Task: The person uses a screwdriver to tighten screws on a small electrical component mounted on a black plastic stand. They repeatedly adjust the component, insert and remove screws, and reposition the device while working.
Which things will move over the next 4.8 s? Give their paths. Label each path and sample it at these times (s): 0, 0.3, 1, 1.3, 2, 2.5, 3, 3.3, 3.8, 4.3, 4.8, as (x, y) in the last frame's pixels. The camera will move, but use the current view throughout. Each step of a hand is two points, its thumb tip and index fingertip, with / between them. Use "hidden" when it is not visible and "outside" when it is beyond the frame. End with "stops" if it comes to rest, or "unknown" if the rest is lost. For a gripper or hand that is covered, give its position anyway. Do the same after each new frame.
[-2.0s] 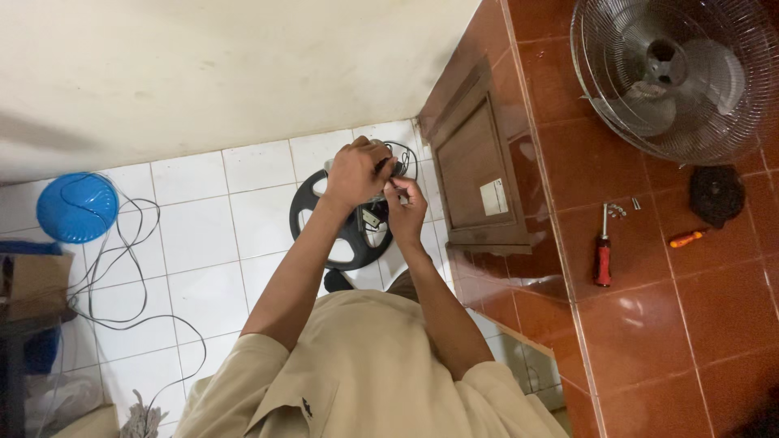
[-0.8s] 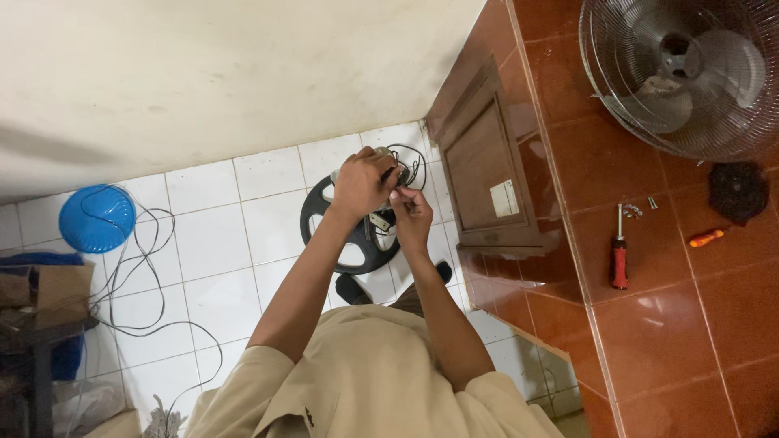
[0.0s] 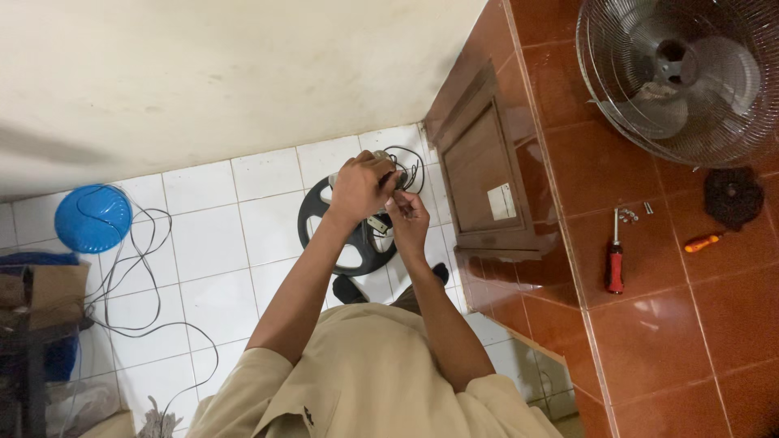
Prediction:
red and black screwdriver: (615, 257) (615, 257) (615, 257) (615, 257) (615, 257) (615, 257) (615, 257) (615, 257) (615, 257) (627, 268) (621, 261)
left hand: (398, 175)/(387, 178) (399, 175)/(390, 177) (406, 185)/(397, 174) (410, 193)/(395, 176) (408, 191)/(399, 184) (392, 178)/(386, 172) (458, 212)/(451, 199) (529, 247)/(533, 238) (613, 293)/(612, 282) (648, 308)/(646, 297) (638, 301)/(635, 289)
right hand: (390, 200)/(393, 196) (393, 197)/(394, 195) (395, 199)/(396, 197) (395, 195)/(394, 198) (404, 194)/(398, 195) (411, 201)/(407, 198) (457, 221)/(449, 221) (514, 247)/(508, 243) (635, 293)/(634, 287) (690, 304)/(715, 297) (681, 298)/(702, 289)

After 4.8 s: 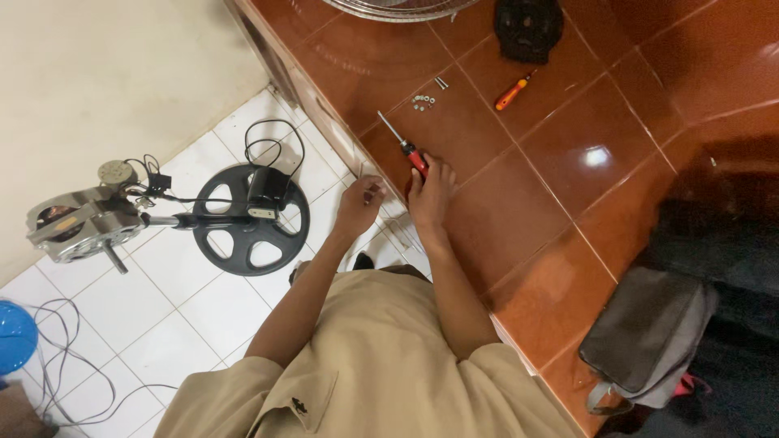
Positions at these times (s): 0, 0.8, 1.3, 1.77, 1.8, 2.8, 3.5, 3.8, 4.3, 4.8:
red and black screwdriver: (410, 151) (212, 209) (198, 230) (201, 246) (201, 246) (189, 239) (188, 229) (189, 235) (184, 232) (178, 233)
fan motor on black stand: (183, 220) (183, 220) (24, 226) (25, 221) (25, 221) (39, 232) (22, 237) stops
left hand: (383, 192)/(380, 181) (49, 208)/(47, 205) (8, 211)/(7, 197) (15, 206)/(12, 192) (13, 204)/(11, 192) (11, 199)/(13, 193) (1, 203)/(5, 197) outside/(2, 196) stops
right hand: (414, 172)/(425, 156) (179, 235)/(182, 219) (144, 259)/(153, 244) (138, 270)/(152, 257) (137, 271)/(151, 258) (118, 270)/(133, 257) (107, 264)/(129, 251) (110, 271)/(131, 259) (106, 270)/(127, 254) (100, 271)/(120, 255)

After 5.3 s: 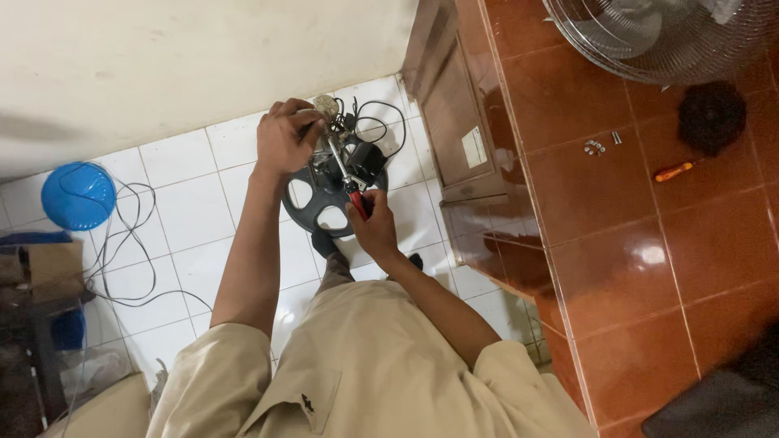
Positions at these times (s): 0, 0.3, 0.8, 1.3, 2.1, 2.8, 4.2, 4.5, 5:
red and black screwdriver: (352, 189) (345, 186) (351, 189) (370, 205) (376, 206) (376, 199) (369, 195) (368, 196) (357, 194)
fan motor on black stand: (323, 164) (317, 160) (324, 171) (336, 193) (342, 192) (341, 185) (343, 184) (339, 183) (328, 182)
left hand: (319, 123)/(322, 120) (312, 118)/(314, 116) (323, 123)/(323, 120) (345, 143)/(346, 139) (347, 140)/(347, 135) (345, 136)/(345, 132) (344, 133)/(345, 129) (344, 135)/(344, 130) (336, 137)/(338, 131)
right hand: (347, 205)/(364, 195) (338, 203)/(357, 194) (346, 205)/(365, 198) (364, 221)/(378, 218) (371, 217)/(386, 213) (371, 214)/(383, 210) (365, 211)/(378, 208) (353, 211)/(376, 204) (345, 202)/(358, 211)

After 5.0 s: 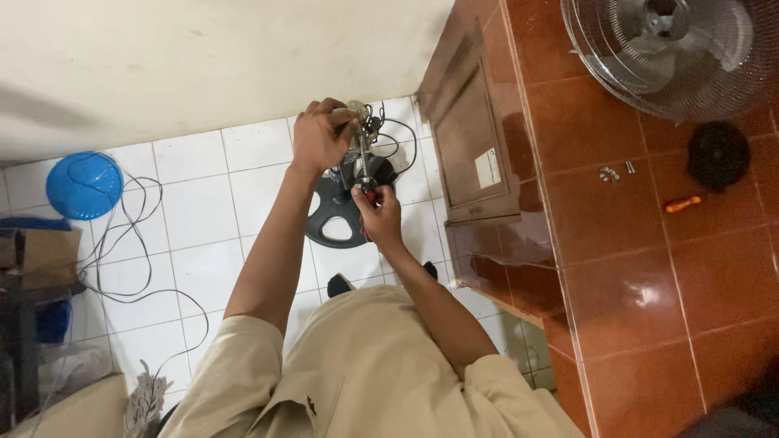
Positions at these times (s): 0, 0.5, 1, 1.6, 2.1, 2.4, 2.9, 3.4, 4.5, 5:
red and black screwdriver: (368, 184) (356, 184) (345, 183) (363, 189) (366, 196) (365, 194) (359, 192) (360, 193) (367, 180) (365, 180)
fan motor on black stand: (341, 168) (330, 172) (319, 172) (336, 173) stops
left hand: (354, 124)/(356, 119) (338, 126)/(336, 120) (323, 130)/(318, 121) (350, 128)/(351, 120) (352, 135)/(351, 126) (348, 132)/(349, 125) (342, 132)/(346, 123) (342, 131)/(345, 123) (348, 130)/(349, 120) (349, 127)/(349, 119)
right hand: (356, 190)/(367, 201) (352, 184)/(348, 197) (334, 186)/(344, 190) (348, 189)/(363, 190) (365, 188)/(357, 190) (366, 188)/(357, 189) (356, 182)/(348, 190) (367, 177)/(345, 186) (358, 181)/(366, 186) (357, 176)/(360, 191)

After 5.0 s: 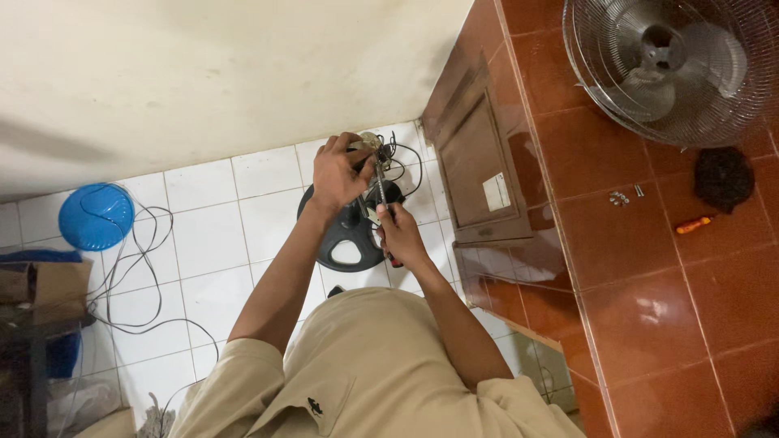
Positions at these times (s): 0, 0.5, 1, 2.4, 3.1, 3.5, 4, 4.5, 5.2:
red and black screwdriver: (386, 211) (385, 207) (379, 210) (409, 251) (557, 246) (598, 245) (608, 229) (623, 226) (614, 222)
left hand: (372, 161)/(371, 153) (369, 160)/(369, 151) (364, 157)/(364, 145) (415, 242)/(416, 244) (564, 241)/(566, 240) (615, 243)/(610, 240) (650, 225)/(645, 221) (678, 206)/(679, 199) (678, 203)/(682, 198)
right hand: (378, 207)/(380, 221) (376, 203)/(379, 217) (381, 199)/(372, 216) (418, 250)/(413, 248) (584, 249)/(584, 240) (628, 249)/(637, 239) (643, 234)/(652, 220) (658, 229)/(674, 207) (699, 204)/(699, 196)

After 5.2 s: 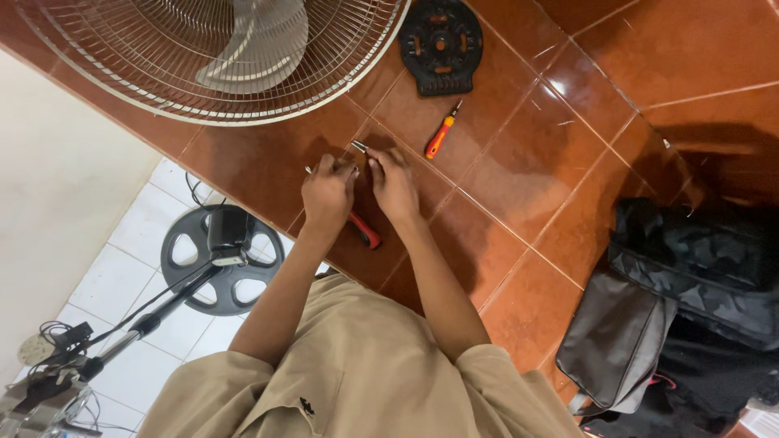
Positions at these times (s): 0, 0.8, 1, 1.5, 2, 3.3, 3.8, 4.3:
long silver bolt: (358, 147) (358, 147) (358, 147) (366, 149) (269, 226) (114, 358) hidden hidden
left hand: (355, 174)/(354, 165) (355, 173)/(353, 170) (347, 175)/(344, 170) (315, 205)/(316, 200) (236, 249)/(239, 243) outside/(34, 434) (15, 418)/(22, 411) (1, 401)/(10, 394)
right hand: (373, 161)/(370, 150) (368, 159)/(369, 145) (367, 157)/(367, 148) (365, 168)/(366, 162) (246, 255)/(246, 247) (77, 399)/(79, 392) (113, 366)/(117, 361) (114, 354)/(103, 355)

